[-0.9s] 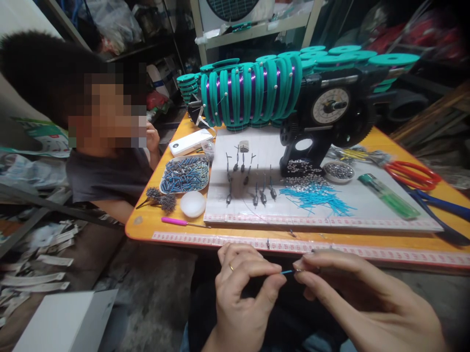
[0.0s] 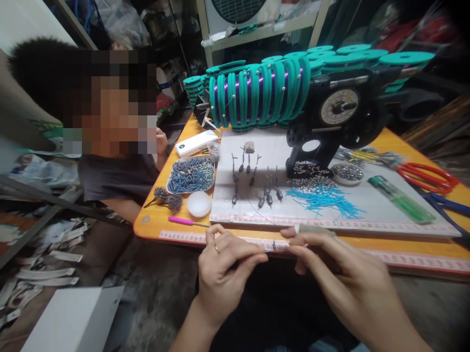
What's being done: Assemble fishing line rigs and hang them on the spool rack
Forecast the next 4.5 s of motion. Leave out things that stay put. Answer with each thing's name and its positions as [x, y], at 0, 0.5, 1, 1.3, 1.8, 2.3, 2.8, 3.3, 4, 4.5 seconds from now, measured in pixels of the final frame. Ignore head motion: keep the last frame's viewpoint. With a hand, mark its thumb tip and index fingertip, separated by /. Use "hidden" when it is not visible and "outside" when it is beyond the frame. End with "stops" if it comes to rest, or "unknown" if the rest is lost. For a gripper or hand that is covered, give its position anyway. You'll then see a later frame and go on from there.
left hand: [260, 251]/[263, 257] [261, 223]/[261, 222] [256, 221]/[254, 222] [269, 222]/[266, 223] [268, 221]/[269, 223] [264, 218]/[263, 220] [252, 221]/[253, 222] [250, 221]/[252, 224] [260, 230]/[269, 233] [264, 243]/[268, 240]
right hand: [297, 248]/[292, 247] [314, 236]/[313, 222] [281, 235]/[270, 218] [315, 245]/[302, 221] [328, 248]/[312, 220] [325, 248]/[311, 219] [322, 254]/[310, 223] [323, 254]/[310, 223] [288, 244]/[279, 226] [281, 246]/[277, 242]

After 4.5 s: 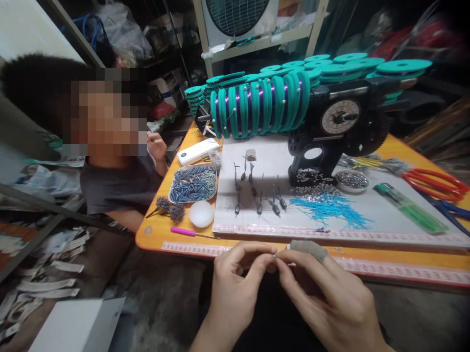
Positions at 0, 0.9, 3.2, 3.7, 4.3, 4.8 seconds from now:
small blue sleeve tube: hidden hidden [302, 284] [307, 290] [289, 272] hidden
fishing line rig with dark sinker: [259, 208] [257, 210] [272, 227] [278, 225] [273, 223] [284, 227]
left hand: [269, 256]/[273, 254] [257, 266]/[261, 240] [300, 286]/[298, 294] [309, 296]/[300, 306] [287, 281]/[285, 294] [281, 276]/[289, 287]
right hand: [288, 261]/[283, 257] [281, 264]/[272, 257] unknown

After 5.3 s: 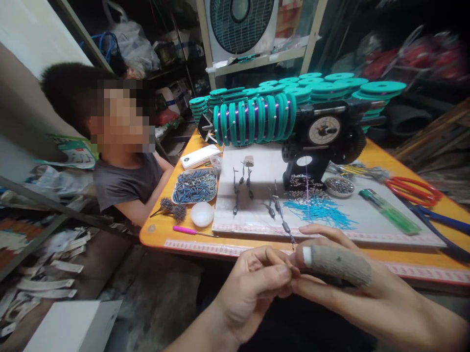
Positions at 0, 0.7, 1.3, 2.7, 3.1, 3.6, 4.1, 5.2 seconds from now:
fishing line rig with dark sinker: [286, 227] [276, 211] [298, 219] [270, 230] [274, 212] [293, 226] [297, 229] [289, 231]
left hand: [296, 272]/[284, 281] [292, 276]/[307, 282] [311, 281]/[309, 291] [316, 291]/[327, 306] [301, 283]/[308, 291] [314, 287]/[297, 292] [318, 287]/[305, 295] [315, 287]/[306, 297]
right hand: [295, 280]/[296, 278] [287, 233]/[278, 234] [314, 296]/[302, 291] [346, 312]/[320, 291] [304, 245]/[294, 251] [318, 287]/[315, 302] [308, 288]/[322, 295] [312, 277]/[308, 280]

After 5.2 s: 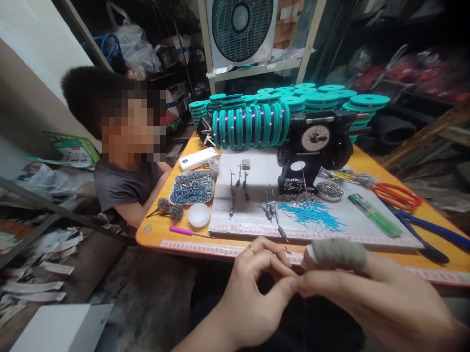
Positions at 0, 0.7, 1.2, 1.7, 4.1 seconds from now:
fishing line rig with dark sinker: [282, 232] [283, 230] [295, 231] stops
left hand: [304, 285]/[296, 294] [308, 284]/[292, 294] [306, 300]/[322, 308] [309, 290]/[297, 302] [305, 291]/[296, 301]
right hand: [302, 275]/[298, 278] [306, 293]/[314, 297] [303, 247]/[295, 252] [303, 293]/[312, 299] unknown

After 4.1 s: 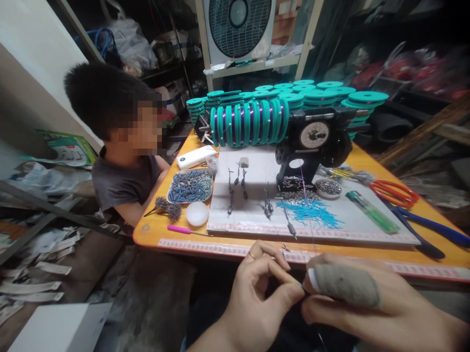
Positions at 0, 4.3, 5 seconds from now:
fishing line rig with dark sinker: [292, 229] [257, 225] [286, 227]
left hand: [304, 288]/[295, 298] [277, 283]/[282, 288] [277, 267]/[273, 274]

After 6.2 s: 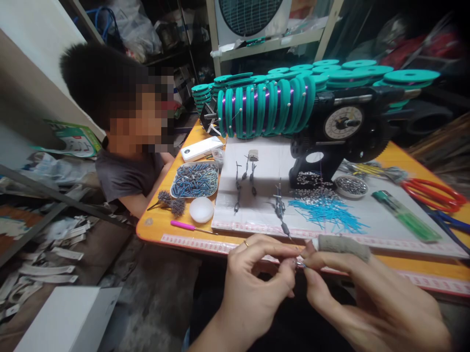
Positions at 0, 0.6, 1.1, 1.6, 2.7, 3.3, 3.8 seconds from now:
fishing line rig with dark sinker: [285, 228] [293, 224] [294, 221] [298, 222] [293, 228] [286, 234] [271, 245]
small metal swivel: [300, 262] [294, 260] [288, 254] hidden hidden [302, 287] hidden
left hand: [296, 263]/[305, 259] [287, 262]/[298, 260] [297, 266]/[298, 241] [274, 270]/[281, 260] [280, 278]/[303, 282] [301, 291]/[299, 295] [254, 296]/[254, 301]
right hand: [312, 263]/[309, 261] [306, 262]/[303, 258] [302, 265]/[298, 252] [301, 263]/[298, 256] [306, 285]/[300, 272] [317, 284]/[310, 287] unknown

